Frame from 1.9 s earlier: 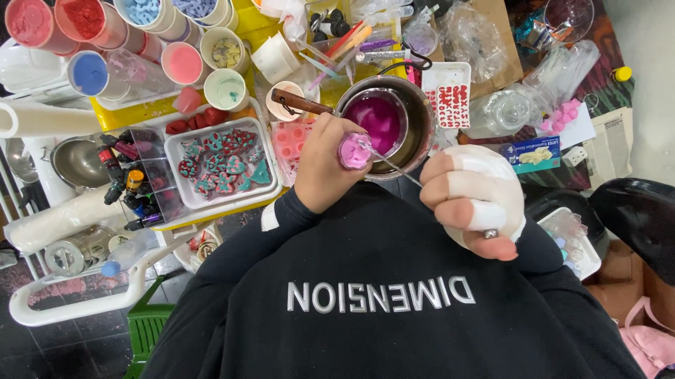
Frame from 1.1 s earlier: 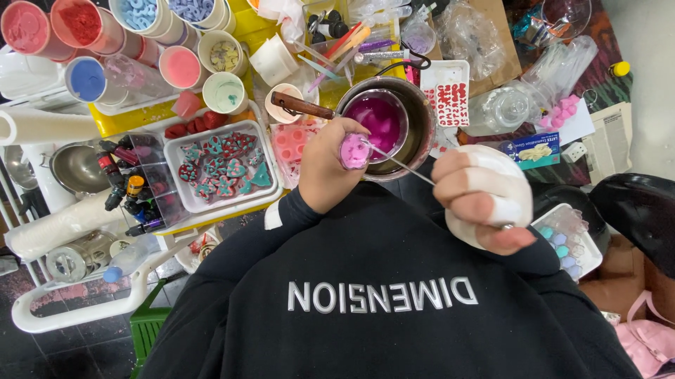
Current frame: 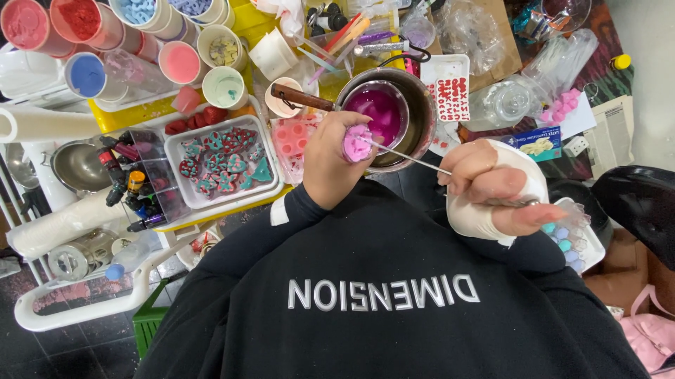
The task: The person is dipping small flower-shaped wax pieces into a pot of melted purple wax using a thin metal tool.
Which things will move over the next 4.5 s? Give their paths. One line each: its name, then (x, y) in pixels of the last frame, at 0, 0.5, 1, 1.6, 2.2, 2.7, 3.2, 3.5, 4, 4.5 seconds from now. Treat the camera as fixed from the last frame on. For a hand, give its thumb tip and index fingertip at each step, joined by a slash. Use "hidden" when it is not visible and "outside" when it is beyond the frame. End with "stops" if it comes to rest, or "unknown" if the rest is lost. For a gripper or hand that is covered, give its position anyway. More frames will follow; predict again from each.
thin metal tool with ball end: (449, 174) (418, 178) (414, 163) (437, 159) (447, 155) (449, 140) (460, 167) (449, 185) (444, 183) (455, 176)
clear plastic flower mold: (358, 144) (356, 150) (347, 150) (362, 138) (353, 147) (359, 150) (365, 153) (367, 160) stops
pink wax flower with holes: (358, 143) (356, 148) (347, 149) (363, 136) (353, 146) (359, 149) (365, 152) (368, 159) stops
left hand: (377, 145)/(363, 119) (376, 144)/(365, 123) (368, 136)/(350, 125) (383, 149)/(368, 108) (376, 148)/(352, 124) (385, 156)/(373, 126) (387, 159)/(379, 132) (379, 169)/(384, 141) stops
right hand: (563, 217)/(475, 198) (502, 228)/(443, 201) (516, 207)/(439, 179) (477, 178)/(453, 160) (466, 169)/(455, 155) (523, 146)/(461, 149) (600, 143)/(499, 194) (560, 195)/(491, 216) (532, 194)/(485, 211) (560, 182)/(499, 208)

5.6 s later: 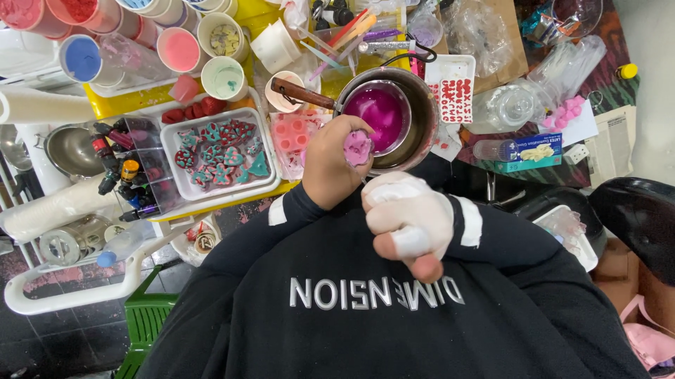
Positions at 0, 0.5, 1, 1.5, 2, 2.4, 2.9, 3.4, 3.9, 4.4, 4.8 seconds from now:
thin metal tool with ball end: (381, 205) (370, 218) (354, 214) (434, 127) (443, 118) (475, 133) (447, 141) (446, 133) (442, 144) (434, 148) (435, 142)
clear plastic flower mold: (358, 148) (359, 152) (369, 147) (366, 125) (370, 123) (366, 128) (362, 141) (363, 137) (377, 120) (387, 119) (360, 130)
pink wax flower with holes: (358, 147) (359, 147) (368, 141) (367, 122) (382, 121) (387, 108) stops
left hand: (370, 153)/(367, 129) (370, 150)/(368, 127) (374, 142)/(369, 122) (378, 146)/(353, 105) (365, 139)/(358, 104) (362, 122)/(368, 115) (350, 112)/(368, 123) (352, 107)/(367, 118) (353, 102)/(369, 113) (375, 111)/(371, 108) (319, 92)/(359, 106)
right hand: (441, 271)/(392, 243) (392, 299)/(376, 254) (345, 314)/(356, 263) (548, 139)/(469, 161) (540, 110)/(479, 130) (635, 152)/(540, 159) (566, 163)/(484, 159) (547, 165)/(489, 150) (549, 182)/(491, 165) (519, 186)/(467, 166) (517, 165)/(463, 153)

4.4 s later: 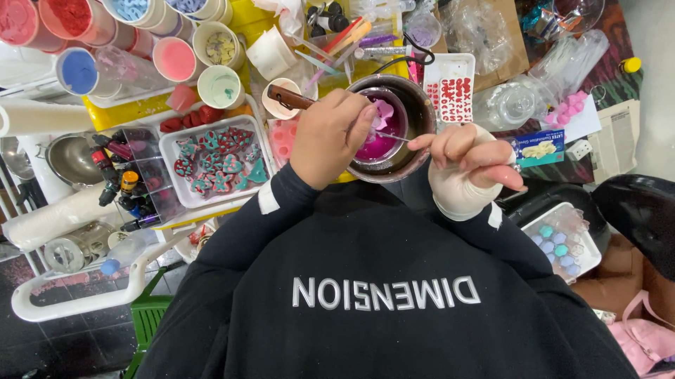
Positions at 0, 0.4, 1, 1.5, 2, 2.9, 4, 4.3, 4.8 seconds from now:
thin metal tool with ball end: (432, 146) (433, 141) (426, 144) (464, 147) (493, 141) (496, 159) (474, 133) (468, 125) (461, 113)
clear plastic flower mold: (364, 124) (344, 132) (275, 139) (152, 2) outside (109, 51) stops
clear flower mold filled with pink wax: (296, 152) (296, 152) (296, 152) (296, 152) (296, 152) (361, 171) (314, 184) (324, 177) (334, 166)
left hand: (373, 110)/(369, 108) (316, 93)/(356, 106) (312, 158)/(296, 119) (227, 40)/outside (252, 13)/outside (360, 170)/(370, 135) (337, 169)/(322, 144) (344, 165)/(329, 140) (346, 163)/(330, 137)
right hand: (520, 184)/(466, 164) (516, 163)/(462, 151) (457, 154)/(430, 144) (503, 153)/(473, 143) (538, 153)/(507, 138) (549, 202)/(524, 158) (513, 126)/(501, 110) (493, 116)/(495, 93) (488, 92)/(484, 79)

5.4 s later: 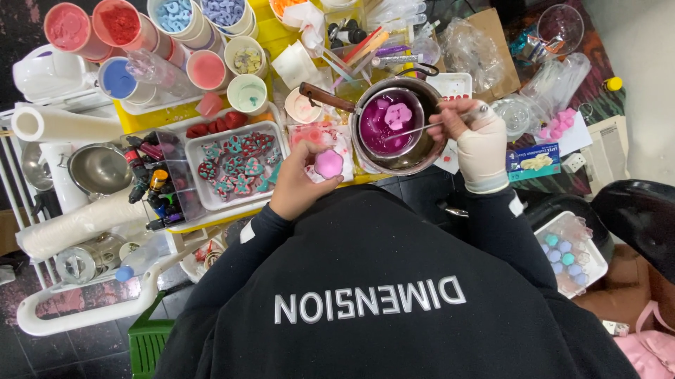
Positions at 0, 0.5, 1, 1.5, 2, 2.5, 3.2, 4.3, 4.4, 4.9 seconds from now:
thin metal tool with ball end: (432, 125) (435, 127) (434, 135) (440, 136) (452, 133) (478, 137) (424, 164) (375, 173) (376, 170) (386, 142)
clear flower mold filled with pink wax: (328, 163) (323, 166) (313, 173) (312, 173) (328, 169) (329, 170) (325, 164) (321, 167) (321, 166) (332, 168)
left hand: (339, 177)/(324, 152) (338, 178)/(323, 152) (340, 178)/(324, 152) (344, 179)/(328, 151) (344, 176)/(328, 150) (342, 174)/(326, 146) (351, 165)/(345, 140) (356, 171)/(343, 149) (356, 171)/(344, 149) (361, 175)/(355, 155)
right hand: (448, 111)/(446, 106) (449, 116)/(447, 109) (455, 122)/(445, 115) (467, 124)/(452, 121) (500, 123)/(481, 114) (539, 127)/(512, 124) (549, 166)/(460, 185) (423, 169)/(398, 189) (418, 164)/(394, 185) (444, 85)/(419, 146)

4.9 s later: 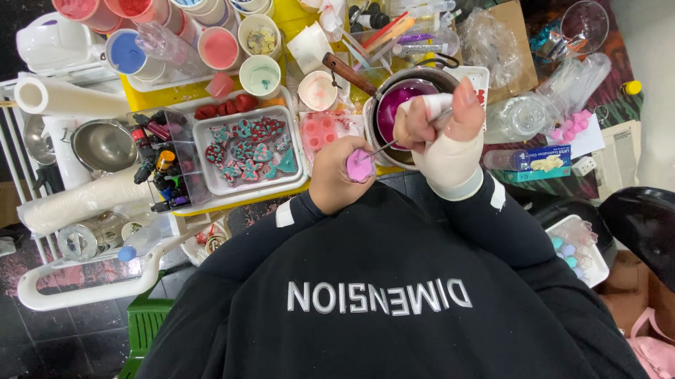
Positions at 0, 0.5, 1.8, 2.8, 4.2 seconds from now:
thin metal tool with ball end: (406, 137) (414, 123) (409, 116) (375, 185) (386, 187)
clear flower mold filled with pink wax: (360, 165) (360, 163) (357, 156) (344, 138) (354, 140)
left hand: (373, 169)/(369, 148) (375, 169)/(369, 146) (372, 161)/(365, 141) (364, 144)/(352, 126) (375, 150)/(366, 129)
right hand: (477, 80)/(440, 143) (490, 61)/(450, 126) (480, 55)/(440, 117) (404, 254)/(377, 210) (405, 250)/(385, 215)

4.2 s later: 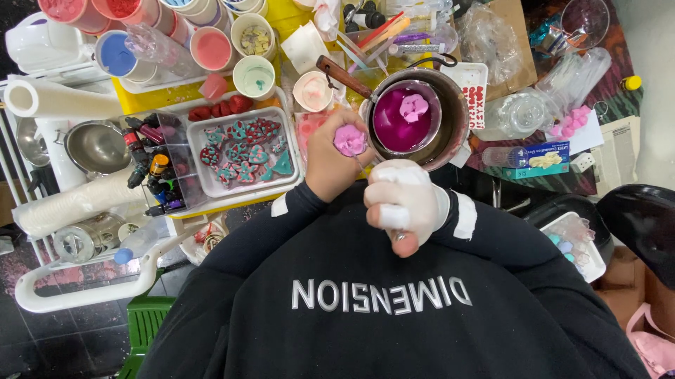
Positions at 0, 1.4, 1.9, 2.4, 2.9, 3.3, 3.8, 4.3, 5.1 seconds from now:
thin metal tool with ball end: (380, 189) (423, 134) (432, 178) (417, 184) (421, 168) (439, 150) (447, 148) (432, 133) (418, 93)
clear flower mold filled with pink wax: (350, 140) (367, 157) (355, 150) (353, 155) (356, 160) (365, 167) (368, 159) (368, 164) (370, 156)
left hand: (371, 149)/(362, 129) (382, 167)/(387, 140) (372, 155)/(367, 129) (369, 159)/(361, 136) (370, 158)/(362, 139) (378, 167)/(373, 147) (379, 164)/(377, 140) (378, 165)/(377, 144) (382, 160)/(380, 137)
right hand: (399, 254)/(380, 217) (526, 108)/(458, 151) (546, 250)/(445, 207) (512, 246)/(430, 204) (509, 202)/(435, 188) (520, 140)/(450, 172) (544, 128)/(475, 168) (523, 102)/(465, 150) (491, 14)/(452, 89)

